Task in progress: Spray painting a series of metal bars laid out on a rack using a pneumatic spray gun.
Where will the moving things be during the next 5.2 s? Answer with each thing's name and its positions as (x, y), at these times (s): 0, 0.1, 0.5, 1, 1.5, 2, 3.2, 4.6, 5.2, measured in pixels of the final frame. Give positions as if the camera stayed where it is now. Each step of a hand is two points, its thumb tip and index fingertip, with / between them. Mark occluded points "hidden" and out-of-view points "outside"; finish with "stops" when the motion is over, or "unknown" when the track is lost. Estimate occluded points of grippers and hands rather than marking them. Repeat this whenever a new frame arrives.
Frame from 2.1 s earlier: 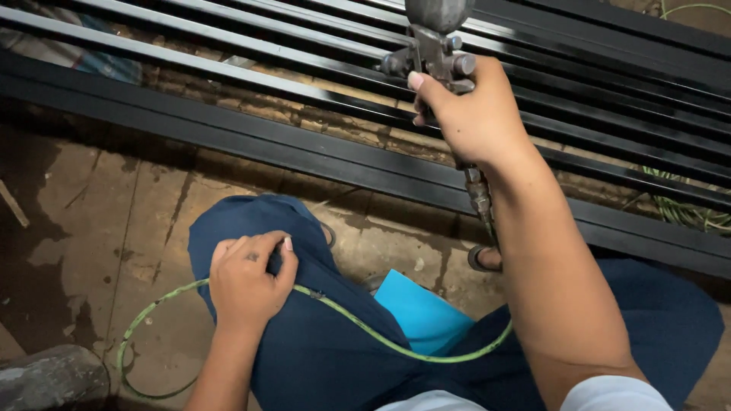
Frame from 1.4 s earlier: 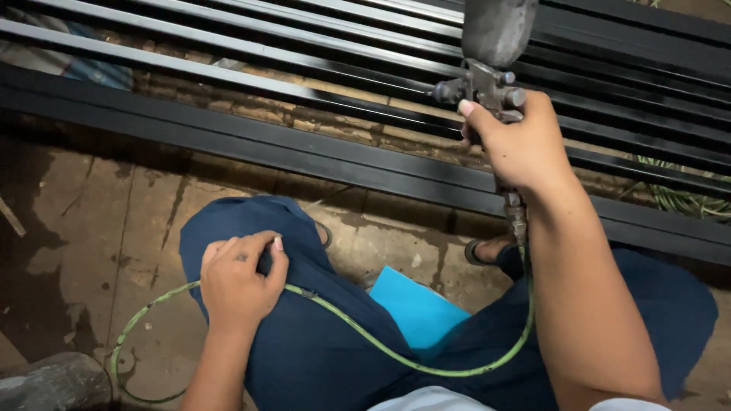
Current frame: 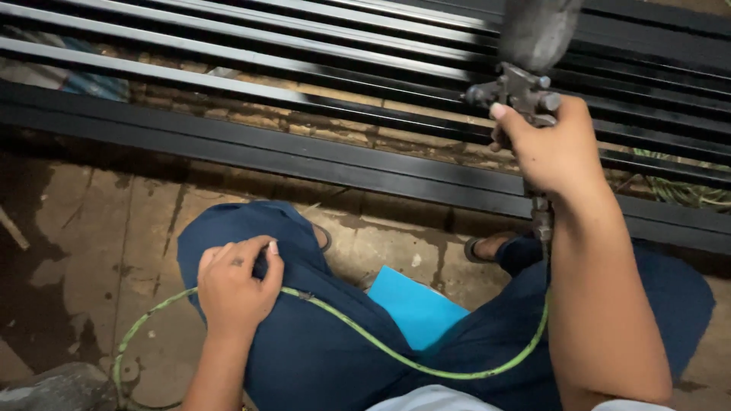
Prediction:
grey pneumatic spray gun: (522, 91) (505, 83) (441, 60) (374, 12) (391, 27) (446, 43) (595, 86) (560, 73) (489, 44)
green air hose: (368, 337) (366, 335) (356, 330) (342, 316) (348, 319) (357, 326) (367, 330) (363, 328) (357, 327)
right hand: (499, 105)/(500, 136) (481, 101)/(484, 110) (424, 82)/(427, 96) (357, 33)/(356, 46) (373, 47)/(381, 49) (424, 61)/(429, 68) (567, 101)/(566, 118) (530, 90)/(532, 98) (466, 65)/(467, 78)

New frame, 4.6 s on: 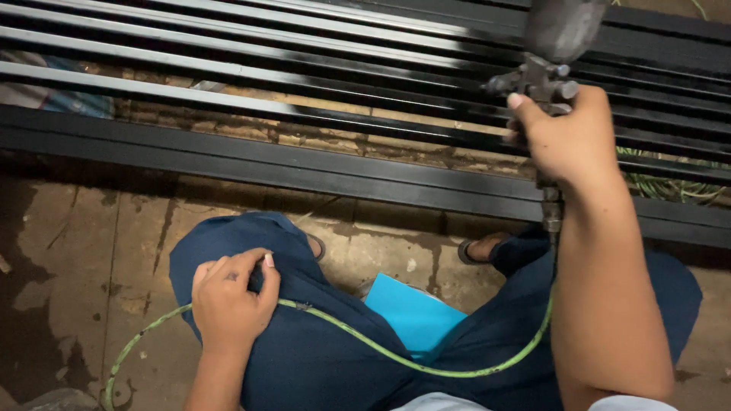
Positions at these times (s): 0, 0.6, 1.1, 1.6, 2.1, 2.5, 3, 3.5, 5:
grey pneumatic spray gun: (544, 80) (475, 53) (419, 35) (392, 25) (440, 51) (501, 66) (589, 87) (571, 74) (418, 29)
green air hose: (361, 337) (354, 336) (346, 332) (343, 332) (352, 336) (359, 338) (364, 334) (359, 333) (343, 331)
right hand: (516, 97)/(518, 104) (454, 73)/(456, 86) (402, 55)/(408, 69) (371, 45)/(384, 47) (422, 68)/(427, 77) (479, 82)/(488, 89) (559, 100)/(563, 106) (541, 86)/(541, 110) (396, 45)/(413, 50)

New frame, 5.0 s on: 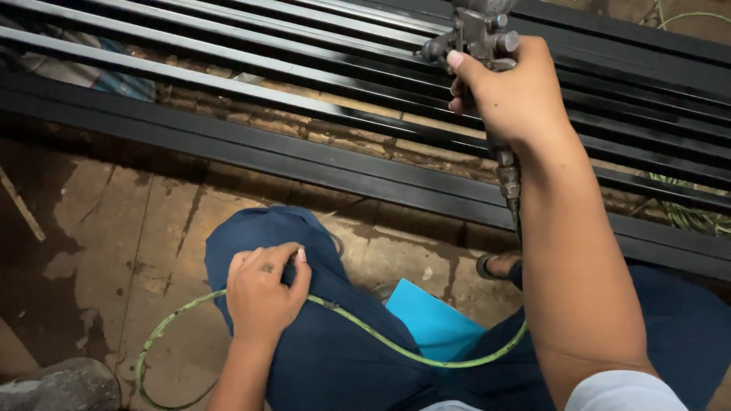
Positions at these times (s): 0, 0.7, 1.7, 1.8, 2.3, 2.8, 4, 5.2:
grey pneumatic spray gun: (481, 39) (527, 49) (613, 77) (601, 72) (543, 52) (492, 30) (640, 61) (505, 26)
green air hose: (370, 331) (379, 332) (389, 333) (388, 333) (381, 332) (375, 330) (388, 330) (375, 330)
right hand: (456, 53)/(472, 59) (501, 63)/(508, 73) (585, 87)/(589, 95) (573, 85)/(574, 97) (518, 67)/(544, 68) (469, 45)/(484, 50) (603, 73)/(615, 81) (481, 41)/(489, 52)

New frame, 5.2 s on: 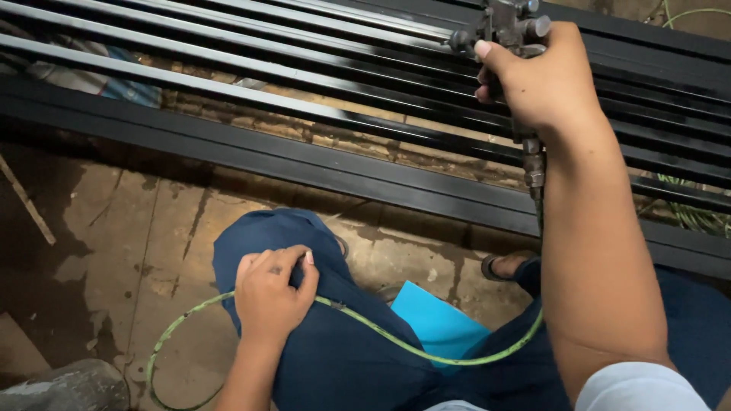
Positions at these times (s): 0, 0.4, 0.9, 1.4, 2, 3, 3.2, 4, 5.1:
grey pneumatic spray gun: (508, 27) (497, 21) (562, 31) (615, 47) (553, 33) (558, 35) (600, 57) (645, 44) (516, 8)
right hand: (484, 42)/(492, 53) (473, 32)/(500, 30) (535, 44)/(563, 42) (585, 63)/(594, 70) (527, 46)/(537, 54) (529, 52)/(550, 48) (570, 73)/(576, 83) (612, 53)/(632, 52) (494, 16)/outside

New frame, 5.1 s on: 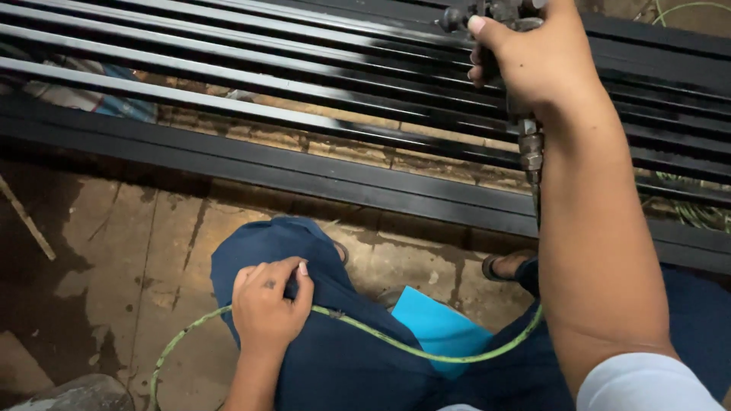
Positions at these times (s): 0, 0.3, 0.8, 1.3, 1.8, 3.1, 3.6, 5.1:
grey pneumatic spray gun: (503, 14) (510, 14) (591, 33) (645, 45) (556, 21) (642, 45) (577, 30) (571, 117)
green air hose: (379, 335) (382, 335) (386, 334) (390, 329) (389, 330) (398, 327) (394, 330) (389, 346)
left hand: (300, 268)/(304, 265) (300, 267)/(305, 265) (300, 267)/(304, 264) (302, 265)/(305, 262) (319, 263)/(298, 301) (323, 259)/(309, 292) (323, 259)/(309, 293) (316, 259)/(304, 295)
right hand: (482, 22)/outside (486, 28)/(514, 17) (560, 49)/(573, 54) (613, 55)/(654, 54) (526, 34)/(539, 37) (610, 59)/(612, 73) (549, 44)/(563, 46) (548, 132)/(548, 144)

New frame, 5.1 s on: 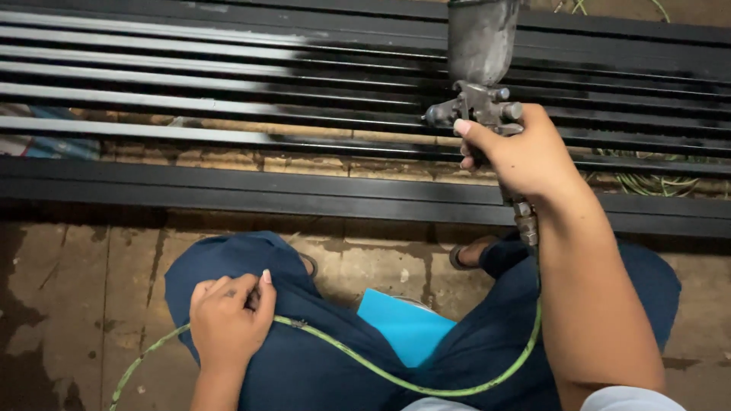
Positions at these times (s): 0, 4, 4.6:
grey pneumatic spray gun: (480, 105) (429, 164) (418, 134)
green air hose: (347, 351) (360, 279) hidden
left hand: (264, 275)/(255, 313) (138, 258)/(158, 256) (275, 35)/outside
right hand: (461, 121)/(465, 133) (411, 186)/(419, 223) (381, 139)/(399, 134)

